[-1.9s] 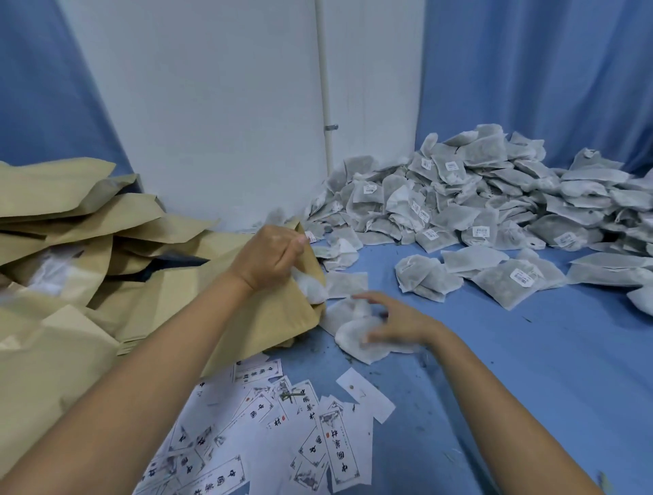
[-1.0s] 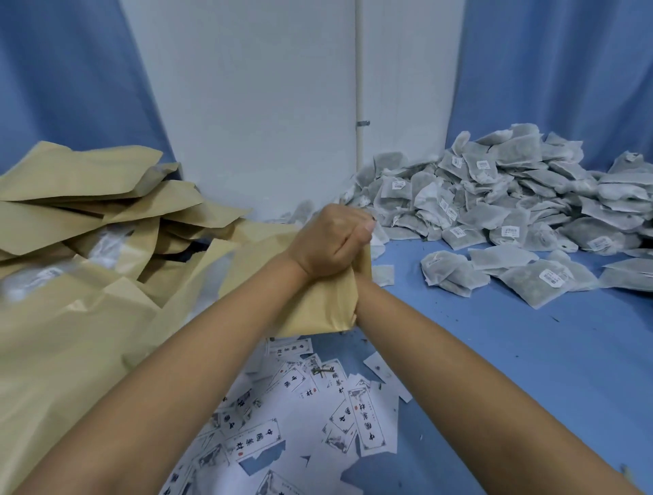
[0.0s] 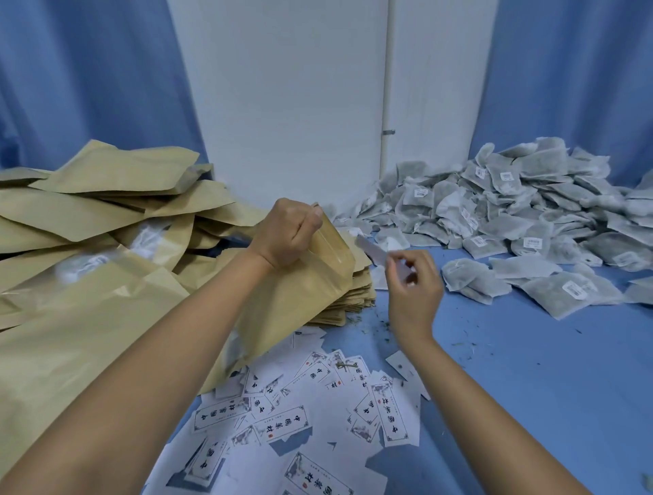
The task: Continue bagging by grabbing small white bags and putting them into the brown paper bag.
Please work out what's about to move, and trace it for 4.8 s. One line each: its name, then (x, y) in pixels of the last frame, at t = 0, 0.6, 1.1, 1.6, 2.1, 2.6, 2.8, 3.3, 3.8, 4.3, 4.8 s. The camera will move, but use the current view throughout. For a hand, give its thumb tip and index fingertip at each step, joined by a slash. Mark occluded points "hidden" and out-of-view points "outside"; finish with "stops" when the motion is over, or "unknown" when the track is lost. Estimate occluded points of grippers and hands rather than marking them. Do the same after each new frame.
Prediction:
brown paper pouch with window: (281, 296) (287, 304) (270, 276) (339, 275) (316, 276) (316, 279) (315, 279) (319, 279) (318, 277) (323, 283) (323, 284)
left hand: (316, 202)/(301, 236) (317, 198)/(298, 229) (388, 245)/(372, 266) (296, 288)/(281, 298) (310, 335)/(302, 320) (308, 332)/(302, 318) (307, 333)/(303, 318) (311, 330)/(306, 316) (316, 331)/(312, 314) (293, 308)/(302, 310) (298, 307)/(310, 312)
right hand: (390, 261)/(387, 257) (361, 231)/(340, 228) (345, 218)/(342, 235) (374, 277)/(369, 269) (378, 301)/(385, 313) (372, 299)/(382, 314) (370, 297)/(381, 314) (357, 303)/(362, 312) (348, 308)/(350, 313) (345, 308)/(354, 322) (355, 301)/(357, 313)

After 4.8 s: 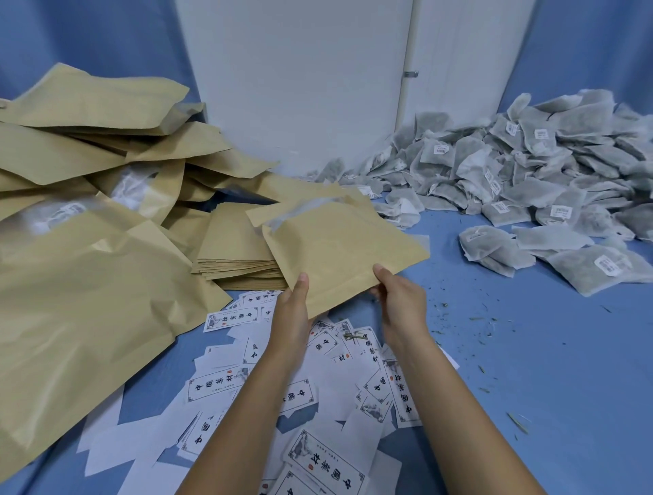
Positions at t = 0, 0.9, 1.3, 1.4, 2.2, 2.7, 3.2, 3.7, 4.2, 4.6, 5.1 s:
brown paper pouch with window: (334, 248) (327, 239) (327, 236) (326, 232) (342, 240) (335, 262) (343, 258) (344, 235) (341, 239) stops
left hand: (304, 273)/(317, 277) (359, 297)/(355, 276) (339, 279)/(343, 279) (333, 274)/(334, 279) (348, 288)/(348, 293) (343, 278)/(319, 259) (360, 314)/(356, 298) (335, 296)/(325, 279) (334, 301)/(319, 280) (332, 299)/(318, 279) (326, 293)/(321, 290)
right hand: (369, 268)/(371, 282) (365, 270)/(370, 279) (347, 279)/(348, 270) (344, 282)/(345, 276) (363, 285)/(372, 290) (378, 292)/(394, 292) (389, 271)/(390, 277) (383, 271)/(390, 277) (369, 276)/(376, 281) (354, 284)/(360, 290) (347, 286)/(360, 301)

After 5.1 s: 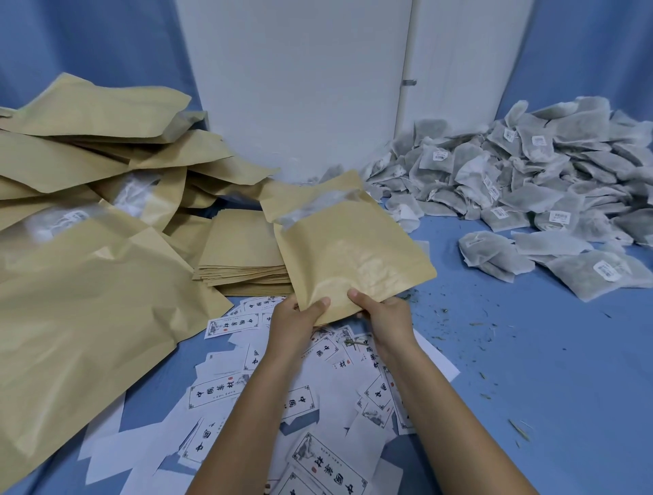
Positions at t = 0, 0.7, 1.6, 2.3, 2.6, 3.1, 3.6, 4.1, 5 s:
brown paper pouch with window: (345, 248) (344, 249) (342, 251) (336, 247) (329, 242) (188, 218) outside outside hidden
brown paper pouch with window: (243, 240) (243, 240) (243, 240) (243, 240) (243, 240) (243, 240) (243, 240) (243, 240) (298, 245)
left hand: (326, 299)/(322, 296) (321, 290)/(328, 293) (301, 289)/(317, 295) (286, 290)/(305, 293) (270, 273)/(288, 279) (115, 262)/(145, 264) outside (80, 236)/(101, 252) (305, 280)/(320, 269)
right hand: (348, 292)/(360, 307) (339, 293)/(352, 312) (373, 282)/(382, 286) (398, 276)/(398, 276) (388, 279)/(380, 268) (274, 271)/(286, 248) outside (79, 255)/(36, 247) (368, 273)/(359, 273)

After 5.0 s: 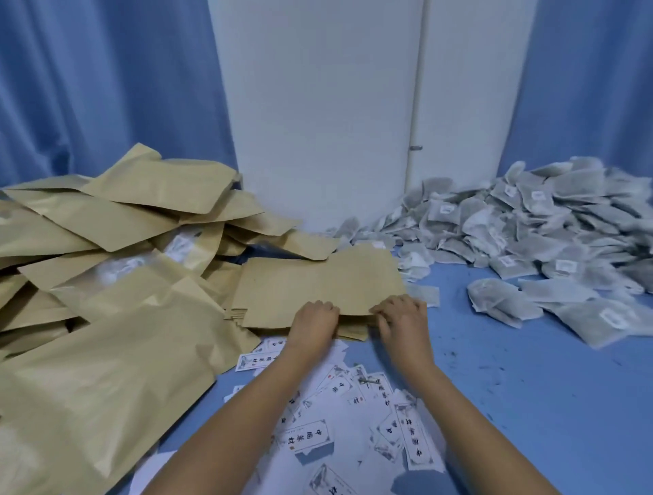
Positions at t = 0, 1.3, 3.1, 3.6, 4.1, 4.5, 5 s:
brown paper pouch with window: (318, 289) (343, 334) (386, 281) (408, 274) (382, 286) (386, 278) (383, 298)
bunch of small white sachets: (503, 302) (503, 302) (503, 302) (503, 302) (503, 302) (500, 297) (488, 258)
left hand: (323, 321)/(336, 312) (424, 314)/(415, 307) (435, 314)/(455, 299) (455, 329)/(436, 329) (452, 233)/(420, 248) (450, 236)/(425, 255) (474, 277)/(445, 293)
right hand: (379, 316)/(371, 315) (419, 328)/(408, 306) (406, 303)/(409, 290) unknown

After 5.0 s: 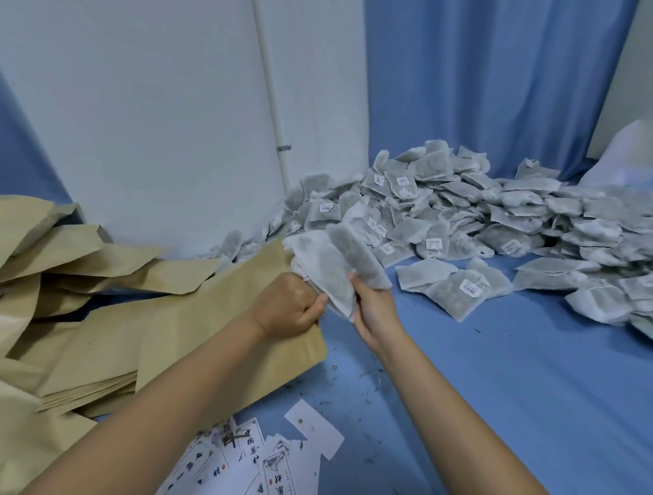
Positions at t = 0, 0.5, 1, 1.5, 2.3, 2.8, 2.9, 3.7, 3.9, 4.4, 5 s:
brown paper pouch with window: (230, 337) (227, 333) (209, 348) (184, 332) (243, 325) (272, 317) (273, 314) (222, 340) (170, 348) (113, 361) (115, 398)
bunch of small white sachets: (337, 263) (327, 295) (310, 275) hidden hidden hidden hidden hidden hidden hidden hidden
bunch of small white sachets: (451, 287) (451, 287) (451, 287) (451, 287) (448, 283) (430, 276) (430, 277) (326, 254) (303, 293) hidden hidden
white paper label: (314, 429) (314, 429) (314, 429) (314, 429) (314, 429) (314, 429) (314, 429) (314, 429) (314, 429) (314, 429) (321, 441)
left hand: (323, 289)/(299, 313) (296, 259)/(285, 288) (304, 287)/(282, 313) (341, 292)/(317, 317) (334, 281)/(306, 301) (374, 278)/(343, 293) (372, 275)/(342, 290) (312, 268)/(296, 293) (279, 254)/(263, 280) (197, 288)/(171, 318) (233, 343)/(200, 367)
right hand: (344, 272)/(339, 261) (329, 302)/(320, 285) (313, 294)/(299, 280) unknown

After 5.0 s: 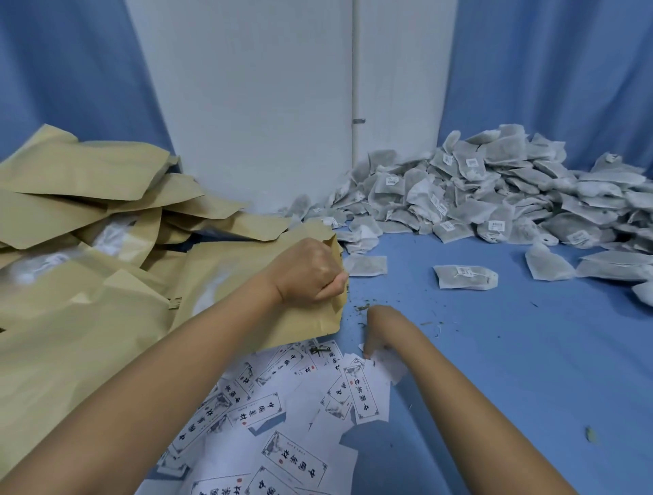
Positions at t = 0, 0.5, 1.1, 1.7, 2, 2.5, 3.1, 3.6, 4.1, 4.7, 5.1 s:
brown paper pouch with window: (260, 291) (261, 291) (263, 288) (272, 283) (327, 223) (311, 263) (309, 257) (312, 258) (320, 263) (328, 261) (315, 261)
white paper label: (389, 364) (348, 257) hidden hidden hidden hidden hidden hidden hidden hidden hidden
left hand: (345, 265)/(316, 281) (342, 254)/(324, 273) (346, 263)/(327, 280) (377, 301)/(354, 301) (294, 269)/(264, 262) (291, 315)/(289, 304) (294, 315)/(289, 300) (301, 315)/(296, 301) (285, 300)/(298, 304) (297, 303)/(313, 302) (273, 299)/(286, 298)
right hand: (365, 357)/(375, 339) (347, 267)/(353, 264) (314, 280)/(296, 267) (326, 240)/(327, 247) (366, 251)/(356, 246) (366, 288)/(364, 293) (346, 297)/(347, 298) (336, 301)/(336, 304) (325, 304)/(326, 309) (299, 322)/(297, 318) (352, 283)/(349, 282)

